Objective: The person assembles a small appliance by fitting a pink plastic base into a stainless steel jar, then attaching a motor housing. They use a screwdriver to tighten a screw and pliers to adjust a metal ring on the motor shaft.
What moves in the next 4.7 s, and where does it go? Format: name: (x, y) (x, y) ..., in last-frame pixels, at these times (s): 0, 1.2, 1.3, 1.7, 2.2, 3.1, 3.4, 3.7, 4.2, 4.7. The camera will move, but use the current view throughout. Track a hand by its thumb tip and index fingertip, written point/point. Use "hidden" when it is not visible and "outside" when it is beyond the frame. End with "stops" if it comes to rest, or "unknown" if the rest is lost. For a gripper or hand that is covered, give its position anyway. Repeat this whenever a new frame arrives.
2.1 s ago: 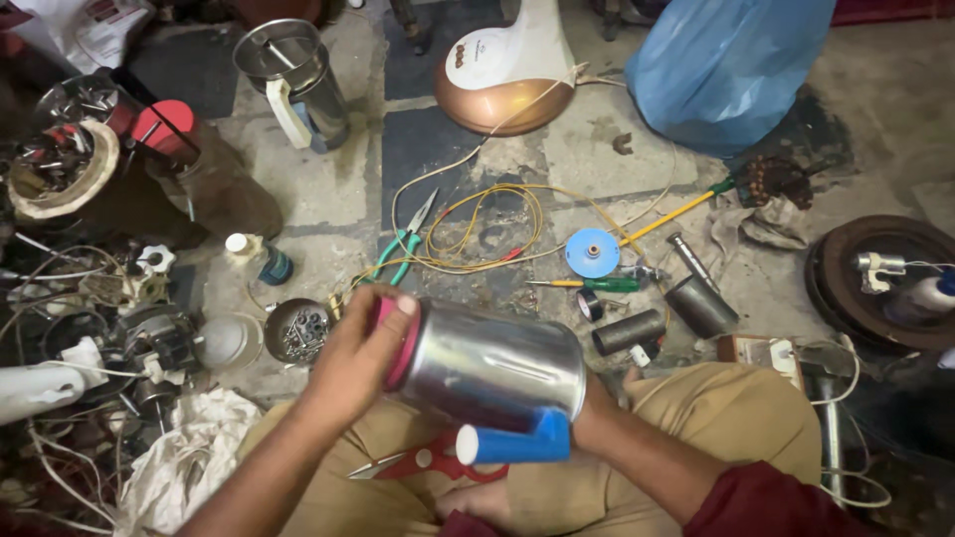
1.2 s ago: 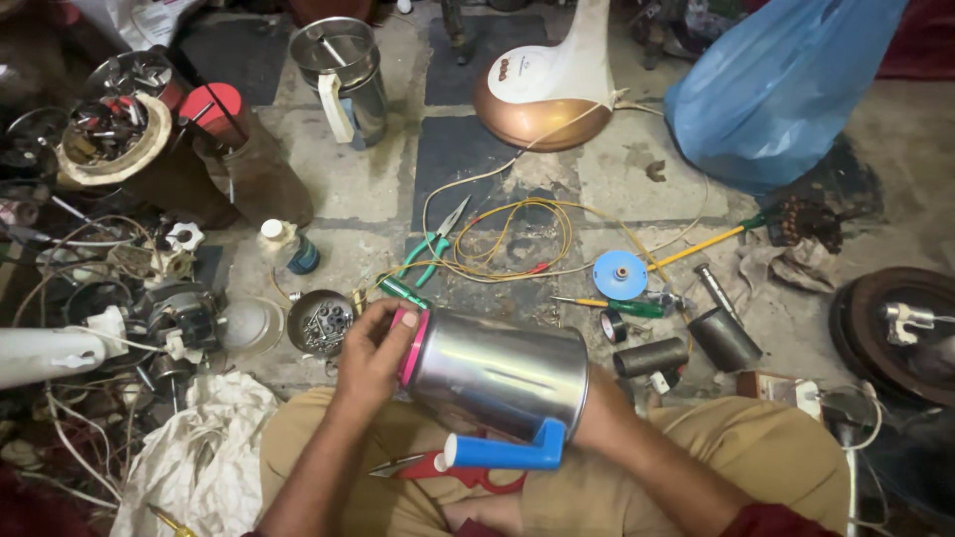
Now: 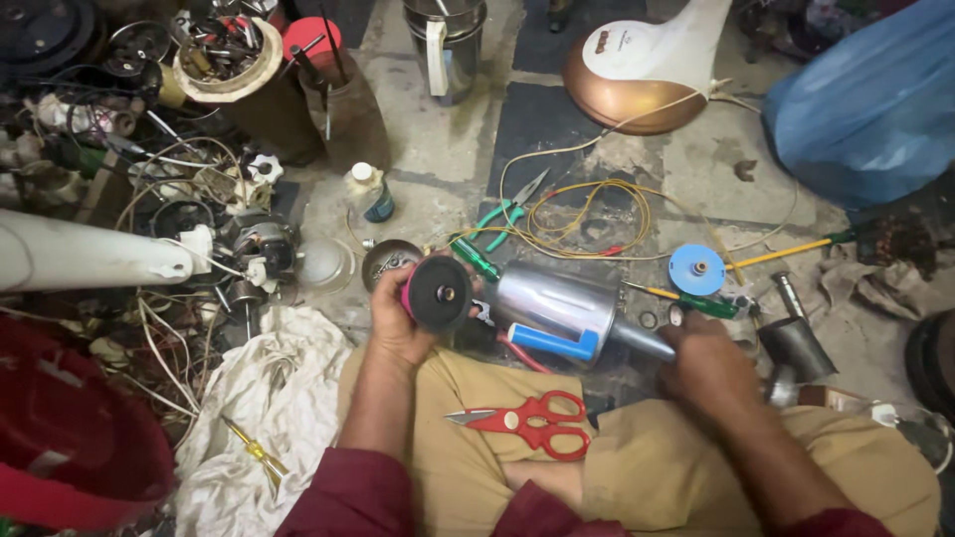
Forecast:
pink plastic base: (407, 295) (455, 290) (507, 306) (624, 292) (662, 304) (631, 306) (654, 317) (639, 335) (631, 338) (585, 330)
black round disc: (440, 294) (478, 298) (526, 316) (641, 299) (675, 311) (649, 307) (671, 317) (656, 336) (650, 339) (577, 331)
dumbbell-shaped metal tool: (686, 355) (780, 312) (772, 310) (766, 322) (788, 332) (819, 299) (745, 307) (718, 324) (711, 340) (763, 332)
left hand: (406, 263)/(449, 250) (452, 263)/(483, 251) (507, 282)/(532, 271) (622, 261)/(643, 254) (661, 278)/(666, 266) (623, 273)/(653, 274) (640, 286)/(664, 277) (628, 316)/(642, 293) (627, 335)/(626, 295) (531, 306)/(587, 287)
right hand: (670, 368)/(661, 337) (755, 330)/(767, 296) (753, 331)/(768, 295) (765, 344)/(766, 304) (771, 352)/(773, 311) (768, 309)/(787, 291) (691, 332)/(690, 297) (667, 353)/(672, 329) (657, 349)/(669, 350) (711, 335)/(716, 330)

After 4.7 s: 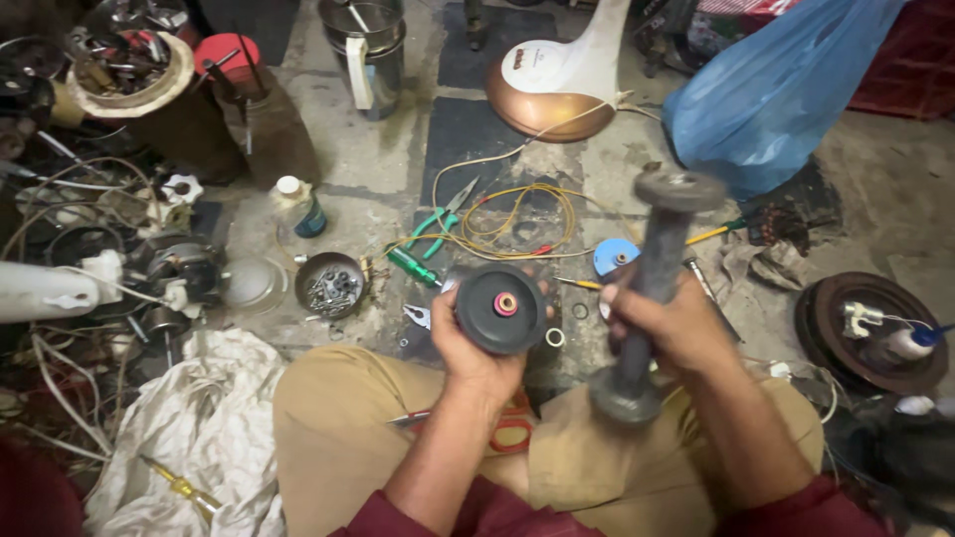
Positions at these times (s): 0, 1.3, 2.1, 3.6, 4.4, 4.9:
pink plastic base: (504, 306) (484, 332) (522, 371) (398, 313) (434, 294) (434, 294)
black round disc: (500, 310) (528, 319) (572, 338) (466, 356) stops
dumbbell-shaped metal tool: (654, 291) (635, 326) (662, 363) (642, 297) (647, 299) (639, 303)
left hand: (454, 288)/(503, 266) (493, 295)/(493, 282) (516, 360)/(494, 290) (394, 308)/(376, 296) (631, 311)/(623, 276) (601, 317)/(596, 286)
right hand: (612, 298)/(617, 294) (607, 351)/(608, 310) (621, 391)/(625, 353) (622, 310)/(638, 284) (634, 316)/(645, 284) (628, 320)/(640, 280)

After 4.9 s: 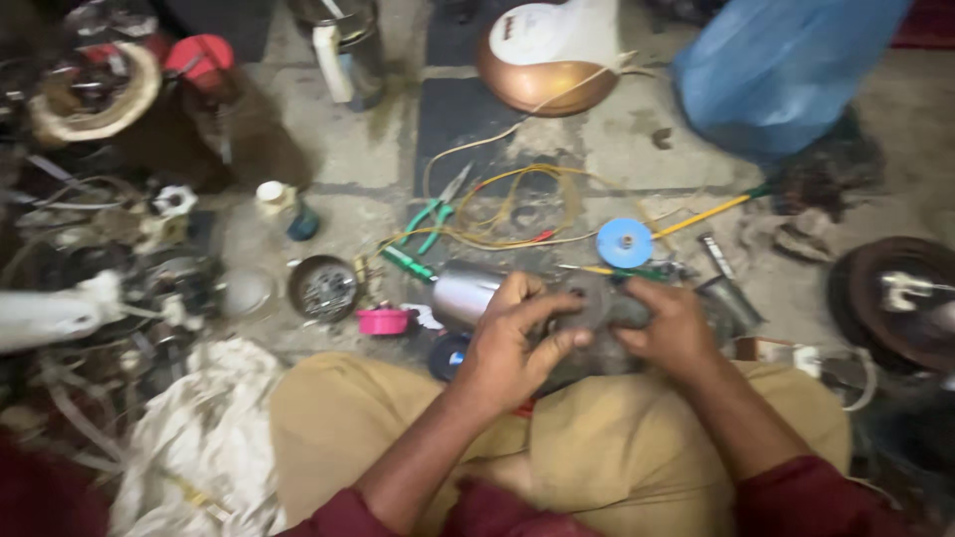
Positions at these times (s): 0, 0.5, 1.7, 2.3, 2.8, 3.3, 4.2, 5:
pink plastic base: (382, 321) (377, 327) (487, 372) (475, 417) (490, 410) (496, 414) (502, 405) (500, 399)
dumbbell-shaped metal tool: (624, 309) (627, 303) (644, 347) (642, 371) (648, 377) (653, 375) (664, 369) (668, 387)
left hand: (568, 337)/(561, 303) (411, 328)/(357, 330) (498, 426)/(483, 307) (494, 462)/(455, 319) (487, 431)/(471, 325) (522, 436)/(485, 323) (490, 373)/(503, 316) (519, 389)/(483, 308)
right hand: (613, 328)/(624, 283) (608, 317)/(621, 289) (600, 352)/(611, 332) (603, 390)/(604, 358) (614, 397)/(615, 370) (617, 394)/(613, 357) (641, 390)/(643, 351) (624, 402)/(628, 371)

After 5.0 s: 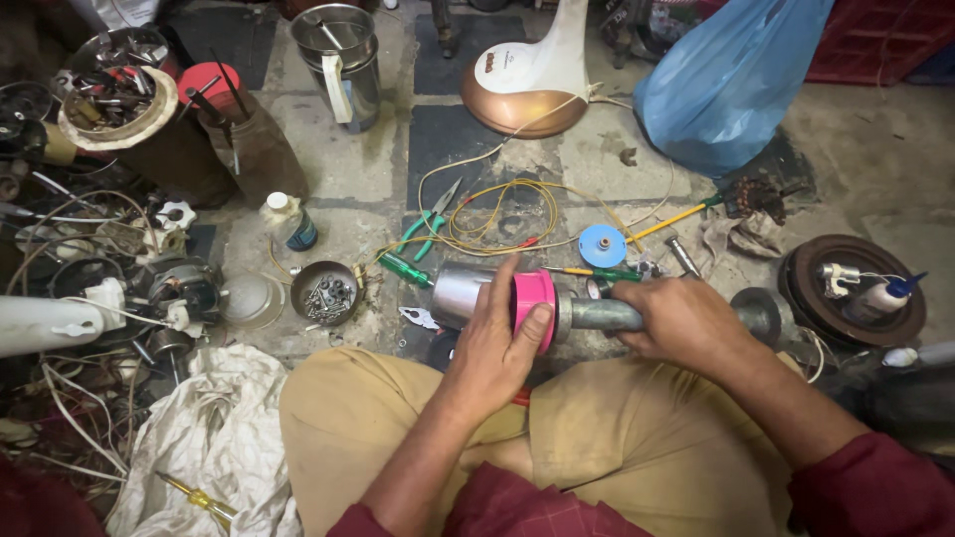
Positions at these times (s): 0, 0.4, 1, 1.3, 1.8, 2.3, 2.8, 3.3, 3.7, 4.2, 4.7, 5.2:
pink plastic base: (533, 309) (535, 315) (533, 322) (533, 322) (532, 318) (541, 319) (568, 331) (603, 330) (603, 323) (595, 328) (186, 264) (469, 260)
dumbbell-shaped metal tool: (657, 316) (662, 320) (663, 325) (662, 325) (658, 324) (664, 326) (687, 339) (710, 345) (709, 340) (703, 340) (810, 278) (648, 240)
left hand: (543, 309)/(506, 256) (545, 364)/(531, 262) (535, 348)/(521, 284) (538, 371)/(531, 274) (545, 360)/(531, 273) (542, 369)/(540, 275) (540, 372)/(579, 296) (590, 392)/(598, 271) (612, 377)/(586, 254) (618, 383)/(589, 289) (240, 246)/(155, 207) (416, 231)/(467, 225)
right hand: (622, 334)/(624, 308) (630, 342)/(625, 311) (629, 343)/(625, 313) (633, 346)/(618, 305) (628, 345)/(617, 306) (630, 345)/(627, 317) (649, 356)/(650, 334) (666, 361)/(663, 332) (666, 355)/(670, 329) (674, 368)/(670, 337) (782, 296)/(789, 256) (628, 256)/(648, 240)

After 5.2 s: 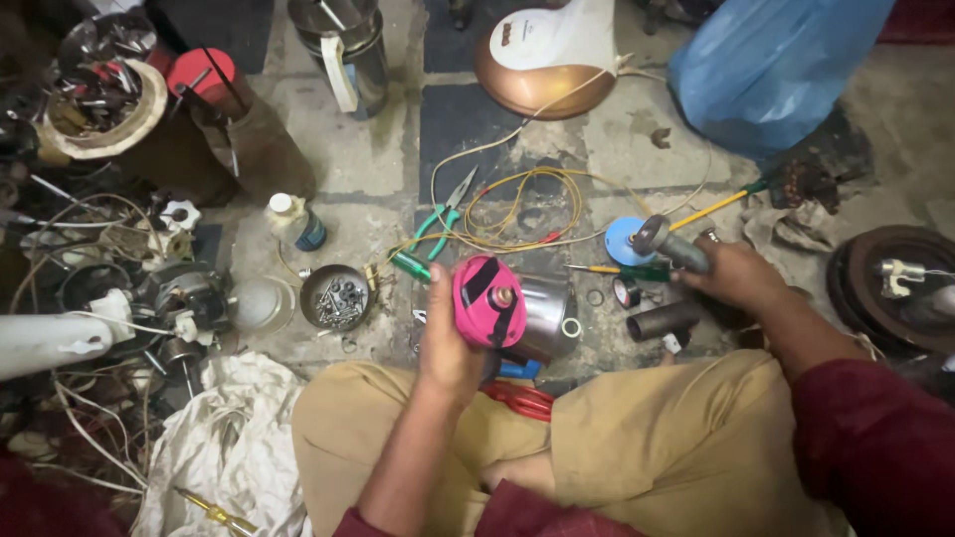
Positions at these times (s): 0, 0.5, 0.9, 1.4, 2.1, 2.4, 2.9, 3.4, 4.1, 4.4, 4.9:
pink plastic base: (488, 303) (508, 289) (597, 255) (597, 283) (599, 333) (595, 332) (578, 343) (593, 353) (607, 352) (603, 348) (622, 352)
dumbbell-shaped metal tool: (692, 258) (725, 234) (710, 260) (737, 294) (736, 327) (732, 335) (724, 345) (725, 352) (726, 349) (728, 352) (738, 352)
left hand: (426, 273)/(485, 259) (465, 258)/(501, 260) (598, 258)/(588, 213) (604, 291)/(581, 223) (613, 387)/(607, 274) (617, 372)/(582, 276) (588, 358)/(567, 303) (596, 389)/(579, 300) (611, 375)/(579, 286) (581, 363)/(545, 289) (565, 405)/(595, 297)
right hand: (669, 277)/(691, 257) (698, 240)/(725, 221) (692, 279)/(693, 244) (698, 315)/(700, 285) (703, 350)/(699, 313) (700, 361)/(696, 324) (695, 366)/(685, 325) (691, 373)/(689, 336) (695, 373)/(687, 334) (695, 374)/(689, 333) (700, 378)/(694, 343)

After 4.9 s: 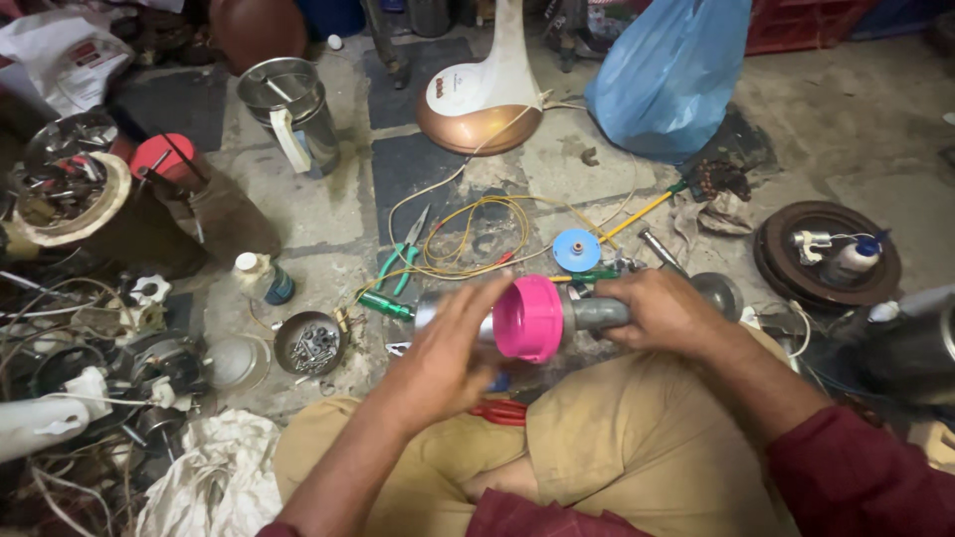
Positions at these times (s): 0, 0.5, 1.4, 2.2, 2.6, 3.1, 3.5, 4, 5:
pink plastic base: (528, 318) (509, 317) (400, 324) (460, 346) (550, 343) (550, 376) (541, 365) (533, 374) (526, 390)
dumbbell-shaped metal tool: (636, 310) (621, 312) (568, 309) (572, 313) (576, 319) (571, 356) (560, 345) (552, 354) (545, 370)
green-handled screwdriver with yellow shaft: (573, 277) (573, 277) (573, 277) (573, 277) (573, 277) (573, 277) (580, 263) (599, 326) (591, 383)
left hand: (490, 370)/(499, 277) (523, 328)/(492, 287) (359, 305)/(395, 287) (453, 311)/(465, 310) (585, 351)/(542, 287) (584, 385)/(551, 321) (579, 372)/(542, 313) (570, 383)/(538, 323) (562, 400)/(526, 334)
right hand: (611, 338)/(602, 310) (599, 339)/(593, 312) (558, 328)/(557, 302) (540, 320)/(553, 311) (547, 337)/(548, 309) (590, 290)/(602, 284) (542, 274)/(538, 267) (619, 337)/(600, 316) (618, 393)/(608, 374)

